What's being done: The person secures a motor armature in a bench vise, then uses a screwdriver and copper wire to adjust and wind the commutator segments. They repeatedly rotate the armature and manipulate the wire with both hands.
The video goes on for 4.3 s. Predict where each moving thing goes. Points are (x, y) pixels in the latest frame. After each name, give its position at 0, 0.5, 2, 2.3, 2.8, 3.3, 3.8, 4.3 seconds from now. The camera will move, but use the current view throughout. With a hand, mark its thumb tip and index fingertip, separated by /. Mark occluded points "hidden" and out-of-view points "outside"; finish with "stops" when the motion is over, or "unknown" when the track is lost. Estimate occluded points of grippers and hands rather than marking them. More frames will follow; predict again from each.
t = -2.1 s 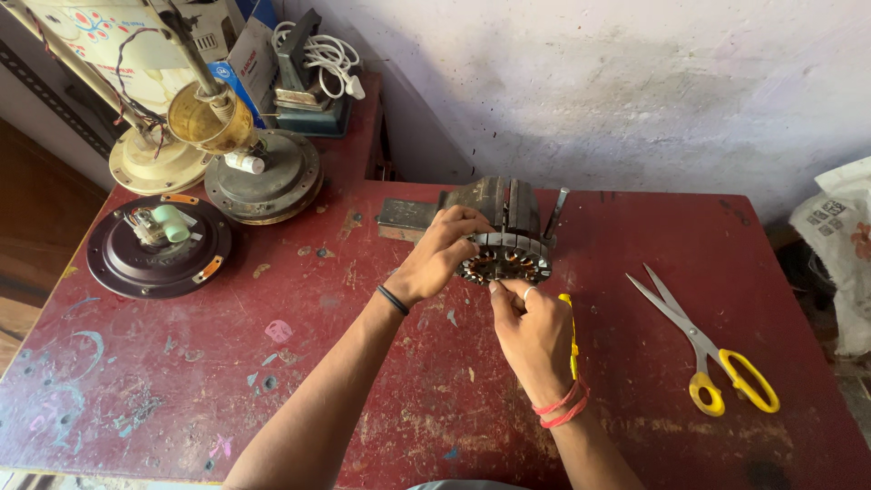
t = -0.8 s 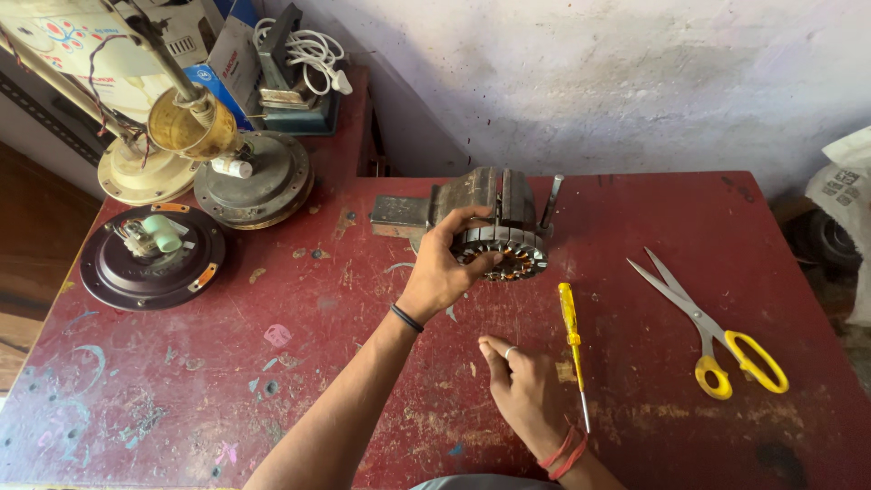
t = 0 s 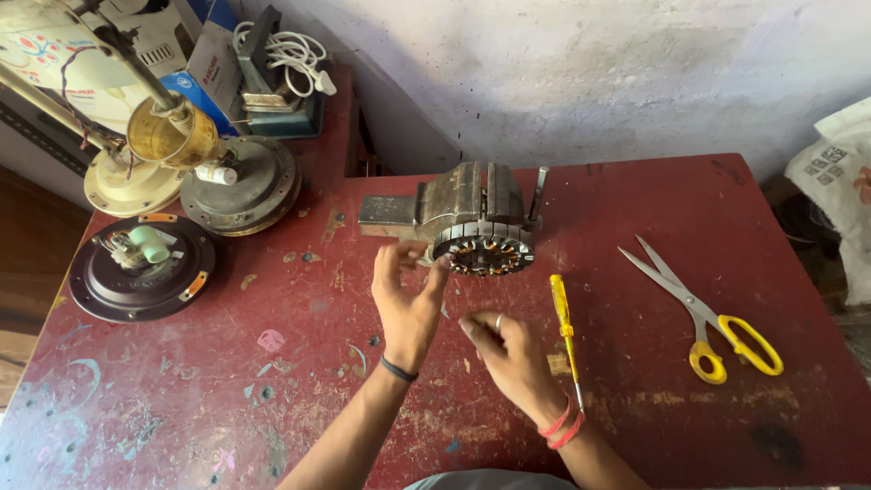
thin copper wire: hidden hidden hidden (455, 388) (455, 391) (452, 393) (471, 290) (470, 298)
left hand: (445, 260)/(428, 247) (476, 322)/(486, 316) (463, 239)/(475, 249) (464, 242)/(475, 251) (464, 250)/(476, 264) (467, 280)/(476, 290) (469, 301)/(475, 301) (468, 319)/(475, 315)
right hand: (469, 328)/(463, 322) (509, 342)/(503, 310) (485, 249)/(490, 216) (490, 246)/(492, 215) (480, 253)/(480, 224) stops

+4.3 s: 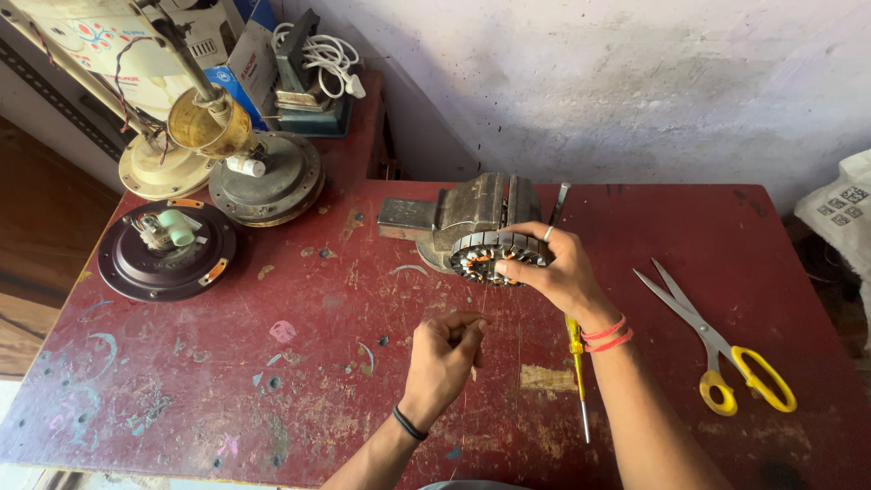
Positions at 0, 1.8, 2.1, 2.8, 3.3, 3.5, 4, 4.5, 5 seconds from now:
thin copper wire: (485, 305) hidden hidden (490, 211) (525, 214) (512, 202) (493, 257) (477, 306) (473, 324)
right hand: (502, 266)/(502, 238) (505, 275)/(508, 243) (490, 284)/(489, 267) (505, 265)/(518, 253) (533, 254)/(570, 248) (523, 260)/(538, 244) (501, 251)/(515, 227) (505, 255)/(509, 229) (504, 261)/(506, 236)

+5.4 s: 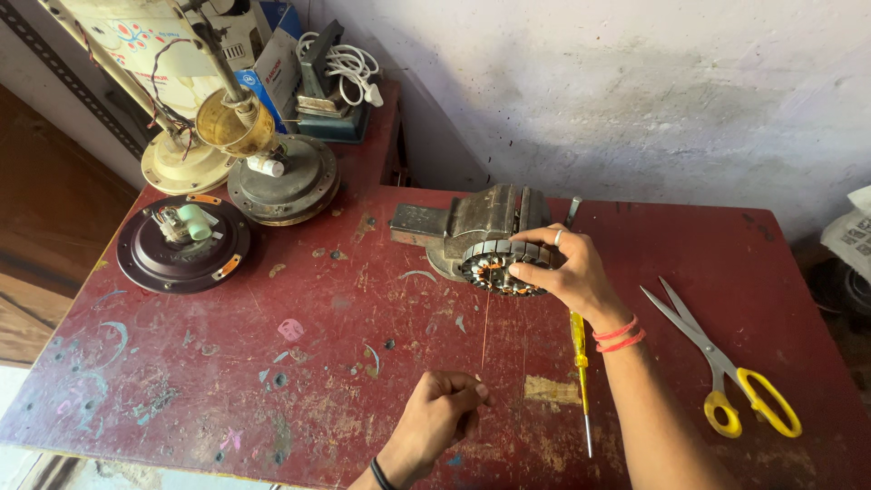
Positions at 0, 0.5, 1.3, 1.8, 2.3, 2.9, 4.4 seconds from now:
thin copper wire: (485, 333) (488, 338) (500, 348) (493, 349) (491, 352) (490, 349) hidden
left hand: (483, 388)/(491, 409) (489, 398)/(495, 422) (501, 428)/(497, 451) (483, 452)/(475, 458) (459, 463)/(461, 477) (452, 473)/(462, 472) (501, 336)/(503, 343)
right hand: (514, 271)/(514, 246) (511, 270)/(508, 247) (517, 279)/(518, 252) (511, 282)/(515, 253) (510, 278)/(516, 249) (511, 269)/(515, 251) (512, 285)/(513, 275)

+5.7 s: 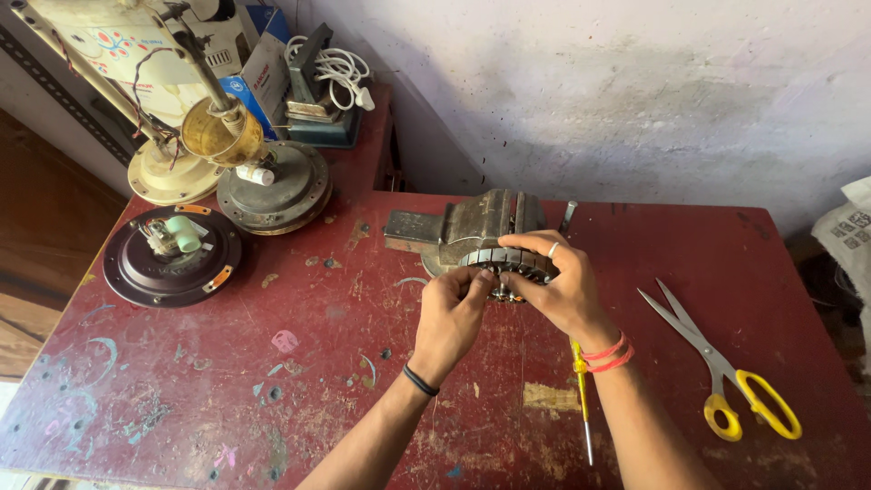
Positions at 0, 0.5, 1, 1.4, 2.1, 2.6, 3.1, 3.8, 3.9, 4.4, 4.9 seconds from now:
thin copper wire: (459, 245) (476, 279) (494, 311) (493, 314) (487, 317) hidden hidden (414, 474) (414, 474) (445, 339) (467, 239)
left hand: (485, 272)/(493, 284) (489, 298)/(493, 309) (488, 329)/(494, 336) (478, 341)/(494, 333) (474, 352)/(487, 343) (484, 406)/(495, 403) (495, 351)/(493, 358) (505, 347)/(497, 360) (501, 332)/(500, 352) (507, 319)/(512, 332) (486, 251)/(490, 277)
right hand: (505, 276)/(506, 241) (504, 286)/(501, 254) (505, 287)/(503, 256) (506, 284)/(509, 256) (506, 277)/(508, 257) (508, 283)/(523, 246) (504, 293)/(506, 281) (499, 293)/(502, 282) (503, 291)/(505, 281) (496, 299)/(501, 278) (516, 277)/(520, 268)

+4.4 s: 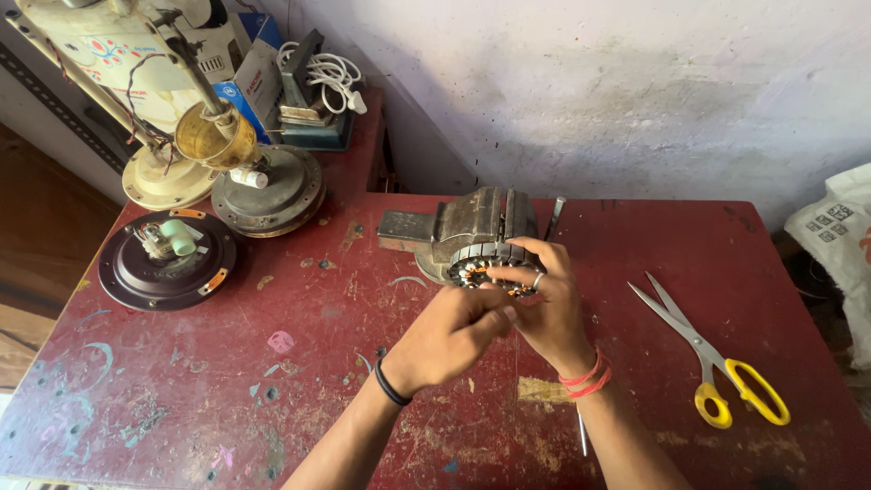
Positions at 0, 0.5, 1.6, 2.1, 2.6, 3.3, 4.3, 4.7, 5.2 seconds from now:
thin copper wire: (440, 339) (462, 237) hidden (487, 312) (486, 318) (484, 336) (486, 302) stops
grey metal bench vise: (471, 222) (471, 222) (471, 222) (471, 222) (471, 222) (471, 222) (466, 224) (469, 215) (473, 198)
left hand: (500, 314)/(506, 327) (479, 248)/(484, 273) (487, 288)/(495, 311) (484, 327)/(491, 343) (482, 342)/(490, 360) (491, 385)/(493, 390) (437, 227)/(436, 201) (436, 218)/(438, 196) (436, 203)/(436, 188)
right hand: (490, 294)/(495, 274) (510, 273)/(513, 264) (501, 281)/(505, 250) (496, 288)/(504, 249) (499, 276)/(503, 252) (501, 276)/(507, 255) (537, 226)/(534, 234) (535, 221)/(532, 234) (544, 204)/(539, 217)

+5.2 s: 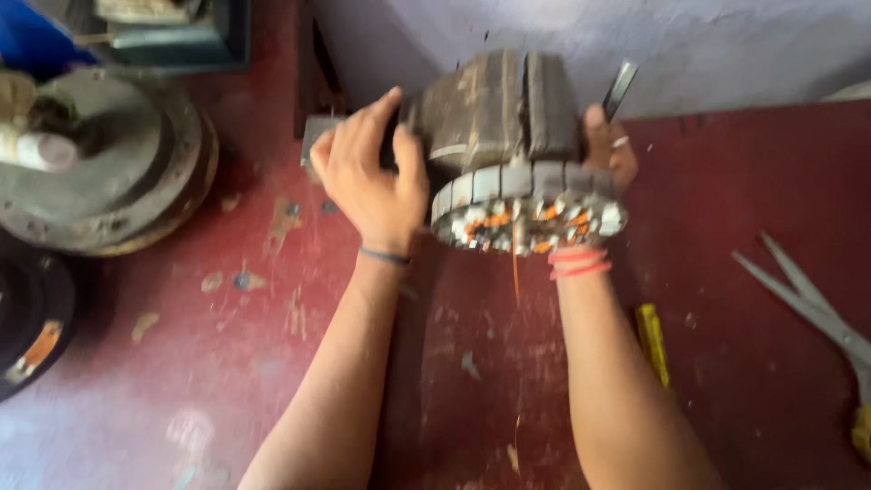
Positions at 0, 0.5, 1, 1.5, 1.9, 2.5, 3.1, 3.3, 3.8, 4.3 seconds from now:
round slotted motor armature: (527, 208) (518, 180) (499, 172) (513, 181) (522, 178) (512, 178) (519, 177) (520, 180) (532, 182) (532, 182)
thin copper wire: (517, 289) (517, 289) (517, 289) (537, 371) (509, 265) (500, 289) (567, 336) (583, 297) (584, 245) (557, 223)
grey metal bench vise: (476, 114) (449, 103) stops
left hand: (403, 133)/(399, 101) (499, 194)/(533, 123) (509, 190)/(523, 126) (518, 202)/(538, 128) (514, 202)/(533, 124) (438, 161)/(514, 76) (508, 210)/(536, 83) (510, 210)/(537, 86) (515, 208)/(538, 131) (512, 209)/(562, 131)
right hand: (599, 117)/(586, 144) (797, 28)/(777, 33) (588, 193)/(585, 213) (503, 251)/(516, 241) (518, 359)/(505, 345) (510, 245)/(471, 224) (570, 279)/(543, 252) (584, 239)/(561, 203) (581, 84)/(600, 64) (605, 122)/(613, 105)

